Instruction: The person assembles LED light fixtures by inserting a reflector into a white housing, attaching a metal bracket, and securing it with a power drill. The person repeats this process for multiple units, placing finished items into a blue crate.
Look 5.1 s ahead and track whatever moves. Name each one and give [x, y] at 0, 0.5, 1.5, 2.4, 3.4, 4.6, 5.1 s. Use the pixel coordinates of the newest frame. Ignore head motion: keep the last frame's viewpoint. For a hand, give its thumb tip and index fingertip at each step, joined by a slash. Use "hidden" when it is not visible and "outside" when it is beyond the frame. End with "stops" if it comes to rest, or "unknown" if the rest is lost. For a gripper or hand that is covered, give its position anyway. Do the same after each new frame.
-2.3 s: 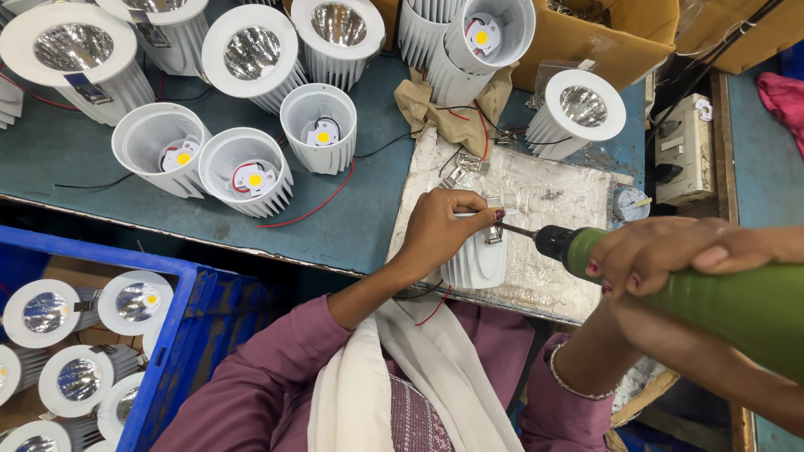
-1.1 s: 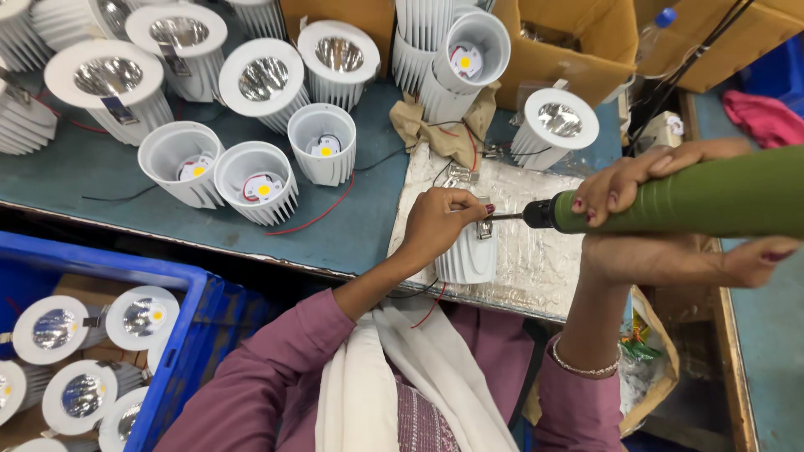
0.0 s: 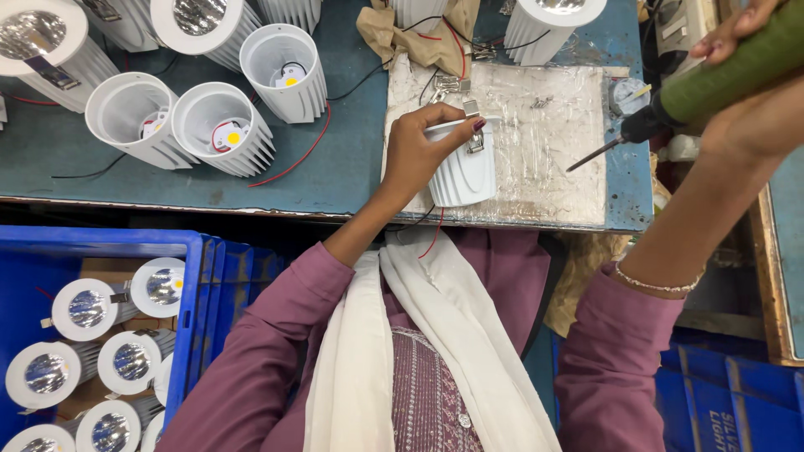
green electric screwdriver: [716, 83] [608, 78] [608, 78] [608, 78] [608, 78] [791, 4] [790, 36]
left hand: [476, 127]/[468, 125] [471, 130]/[463, 123] [469, 124]/[460, 123] [470, 122]/[461, 122] [479, 143]/[466, 109] [464, 207]/[461, 110] [476, 200]/[463, 96]
right hand: [769, 35]/[711, 42] [766, 132]/[748, 133] [442, 227]/[445, 222] [441, 228]/[443, 224] [434, 195]/[490, 147] outside outside/[800, 21]

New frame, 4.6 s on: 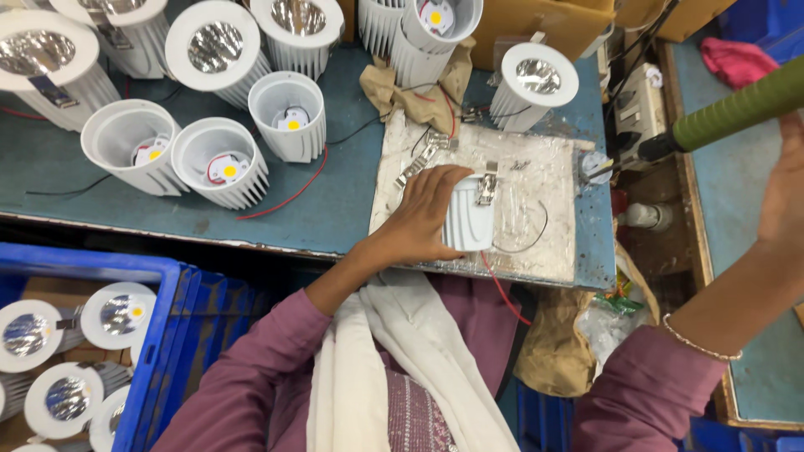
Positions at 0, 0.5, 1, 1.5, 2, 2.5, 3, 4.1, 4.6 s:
green electric screwdriver: [735, 113] [737, 144] [733, 178] [728, 180] [711, 168] [703, 157] [708, 151] [707, 133] [687, 160]
left hand: [464, 254]/[468, 169] [476, 249]/[471, 157] [477, 212]/[480, 158] [483, 215]/[487, 154] [482, 216]/[483, 159] [482, 215]/[482, 161] [481, 216]/[481, 159] [482, 216]/[482, 160] [487, 217]/[488, 161]
right hand: [798, 122]/[797, 101] outside/[744, 129] outside/[743, 157] outside/[694, 159] [803, 265]/[670, 142] outside/[654, 137] outside/[645, 133] outside/[643, 124] [803, 256]/[626, 137]

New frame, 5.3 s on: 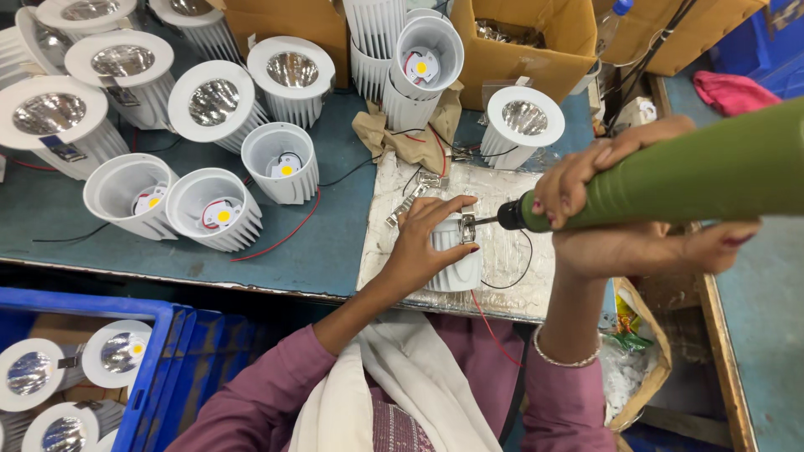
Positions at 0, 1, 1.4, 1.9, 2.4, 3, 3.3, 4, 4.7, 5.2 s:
green electric screwdriver: [672, 178] [722, 198] [688, 164] [688, 164] [688, 164] [688, 164] [688, 164] [688, 164] [688, 164] hidden
white LED fixture with reflector and metal bracket: [454, 254] [452, 256] [449, 252] [459, 239] [406, 284] [419, 268] [445, 271] [452, 273] [438, 262] [290, 314]
left hand: [474, 254]/[472, 200] [471, 258]/[471, 202] [466, 248]/[466, 202] [452, 231]/[429, 185] [383, 274]/[402, 261] [406, 265]/[404, 224] [446, 295]/[427, 225] [449, 289]/[430, 227] [423, 278]/[409, 226] [243, 347]/[258, 321]
right hand: [775, 250]/[613, 174] outside/[721, 202] [612, 254]/[664, 258] [457, 261]/[476, 223] [413, 327]/[437, 267] [478, 285]/[455, 227] [481, 262]/[461, 226] [498, 264]/[466, 232] [482, 259]/[465, 229] [491, 244]/[467, 236]

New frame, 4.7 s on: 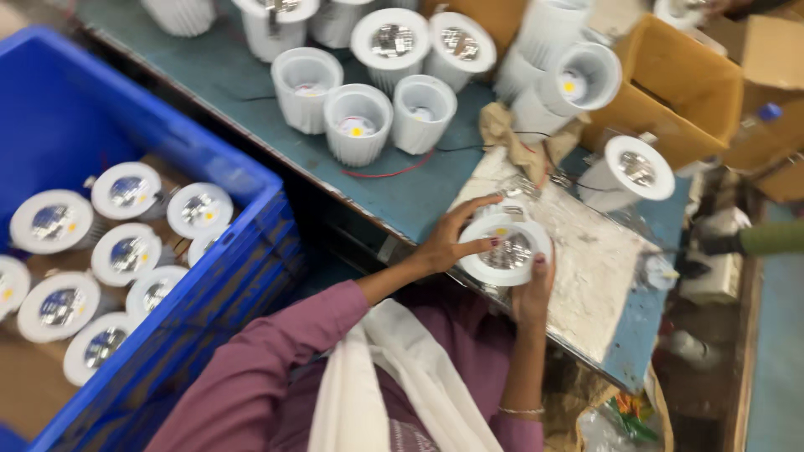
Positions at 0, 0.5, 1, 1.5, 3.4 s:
white LED fixture with reflector and metal bracket: [505, 246] [366, 230] outside [19, 400] hidden
white LED fixture with reflector and dark-tabbed bracket: [180, 13] [180, 13] [180, 13] [180, 13] outside
left hand: [492, 248]/[497, 203] [319, 238]/[338, 225] outside [7, 395]/outside [86, 201]/outside

